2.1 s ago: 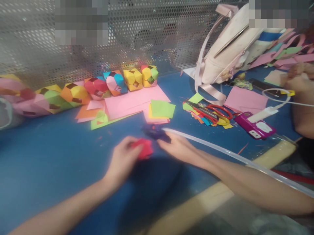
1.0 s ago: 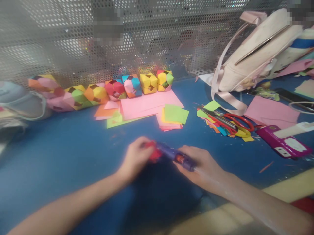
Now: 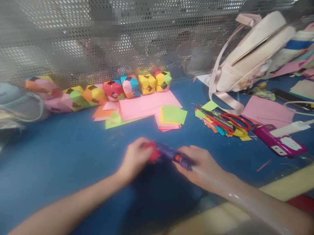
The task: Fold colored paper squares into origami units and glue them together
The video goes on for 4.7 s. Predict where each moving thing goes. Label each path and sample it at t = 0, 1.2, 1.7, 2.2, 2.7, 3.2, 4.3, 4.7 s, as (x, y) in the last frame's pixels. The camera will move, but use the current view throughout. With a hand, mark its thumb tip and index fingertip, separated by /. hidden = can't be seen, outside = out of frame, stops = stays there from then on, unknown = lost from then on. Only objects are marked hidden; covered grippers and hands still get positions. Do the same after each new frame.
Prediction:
dark blue hot glue gun: (174, 155) (176, 154) (166, 142) (167, 142) (176, 156) (179, 156) (156, 132) (158, 132)
red origami unit: (152, 151) (152, 150) (160, 166) (162, 166) (152, 154) (153, 153) (159, 163) (158, 160)
left hand: (154, 148)/(153, 149) (153, 147)/(152, 147) (161, 158)/(160, 163) (162, 158)/(161, 163) (152, 149)/(151, 150) (153, 150)/(152, 151) (158, 158)/(157, 160) (158, 154)/(157, 157)
right hand: (177, 160)/(177, 161) (177, 159)/(177, 158) (167, 149)/(165, 144) (169, 149)/(165, 141) (174, 161)/(174, 157) (176, 161)/(177, 159) (153, 136)/(149, 133) (175, 146)/(173, 144)

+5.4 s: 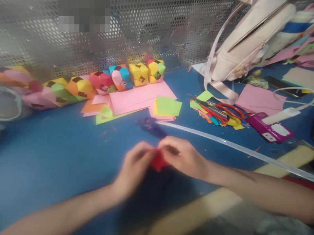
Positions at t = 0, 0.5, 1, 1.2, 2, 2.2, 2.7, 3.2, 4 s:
dark blue hot glue gun: (150, 125) (150, 125) (150, 125) (150, 125) (150, 125) (150, 125) (150, 125) (151, 126) (171, 147)
red origami unit: (158, 160) (160, 163) (159, 160) (161, 162) (157, 156) (157, 157) (158, 158) (153, 149) (146, 143)
left hand: (154, 151)/(155, 157) (156, 153)/(156, 160) (154, 152)/(156, 157) (156, 155)/(157, 158) (155, 151)/(154, 153) (156, 154)/(155, 155) (157, 155)/(155, 155) (151, 148)/(151, 147) (148, 141)/(146, 140)
right hand: (164, 150)/(160, 154) (163, 152)/(162, 152) (163, 152)/(163, 154) (164, 152)/(162, 158) (162, 151)/(165, 156) (162, 151)/(165, 158) (162, 151)/(163, 157) (153, 134)/(147, 124) (171, 151)/(172, 151)

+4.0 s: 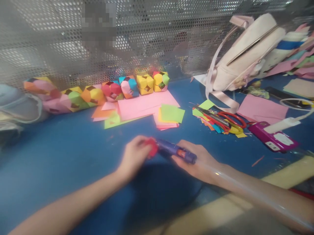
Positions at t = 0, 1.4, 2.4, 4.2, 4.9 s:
dark blue hot glue gun: (176, 151) (176, 152) (174, 154) hidden (59, 144)
red origami unit: (152, 147) (154, 148) (153, 149) outside outside
left hand: (153, 146)/(151, 144) (152, 147)/(153, 147) (153, 147)/(152, 147) outside outside

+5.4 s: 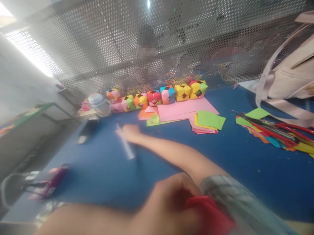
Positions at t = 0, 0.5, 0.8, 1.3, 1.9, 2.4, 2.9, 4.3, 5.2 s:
red origami unit: (210, 214) (208, 223) (217, 233) (215, 230) (202, 148) (215, 137) (214, 138) (220, 144) (218, 142)
left hand: (204, 220)/(200, 208) (203, 225)/(196, 214) (211, 231)/(201, 220) (210, 229)/(202, 221) (204, 145)/(202, 145) (213, 134)/(211, 134) (210, 133)/(211, 138) (214, 139)/(213, 141) (211, 138)/(211, 142)
right hand: (114, 132)/(124, 133) (142, 161)/(136, 160) (126, 169)/(130, 172) (109, 177)/(110, 181) (200, 146)/(198, 147) (216, 132)/(214, 134) (218, 134)/(220, 136) (219, 134)/(218, 140) (221, 133)/(219, 140)

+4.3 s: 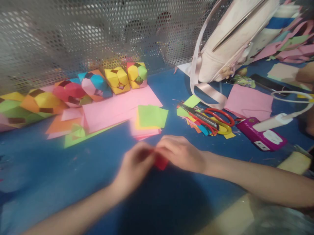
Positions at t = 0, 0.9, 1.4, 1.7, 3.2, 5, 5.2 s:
red origami unit: (161, 160) (159, 157) (155, 153) (153, 151) (150, 147) (104, 117) (104, 117)
left hand: (155, 153)/(155, 155) (153, 152)/(153, 156) (154, 151)/(152, 150) (151, 146)/(150, 147) (145, 144)/(145, 143) (73, 107)/(78, 101) (61, 112)/(67, 105)
right hand: (158, 150)/(159, 154) (160, 148)/(160, 154) (159, 147)/(160, 154) (161, 141)/(161, 151) (156, 150)/(158, 154) (151, 127)/(154, 135) (134, 116)/(134, 119)

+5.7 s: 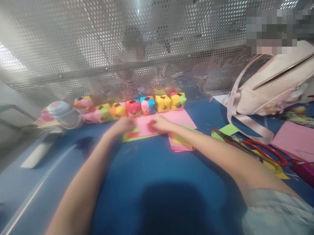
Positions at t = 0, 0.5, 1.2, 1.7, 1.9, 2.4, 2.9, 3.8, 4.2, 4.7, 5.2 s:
red origami unit: (152, 127) (156, 124) (156, 122) stops
green origami unit: (132, 130) (146, 122) (147, 125) (149, 124) stops
green paper square: (181, 140) (181, 140) (185, 137) (187, 138) (188, 138) (194, 135) (187, 139) (173, 127) (183, 139) (186, 138) (185, 144)
left hand: (134, 128)/(136, 129) (143, 122)/(144, 120) (144, 124)/(144, 119) (164, 134)/(164, 131) (177, 151)/(176, 148) (180, 144)/(178, 147) (174, 135)/(173, 132) (165, 132)/(163, 135) (172, 141)/(168, 140) (175, 142)/(173, 142) (172, 142)/(171, 139)
right hand: (154, 126)/(151, 129) (157, 122)/(156, 121) (185, 138)/(180, 129) (185, 138)/(181, 131) (186, 137)/(182, 130) (194, 127)/(189, 128) (188, 129)/(187, 131) (189, 143)/(190, 140) (193, 139)/(186, 140) (188, 133)/(189, 136) (190, 141)/(193, 143)

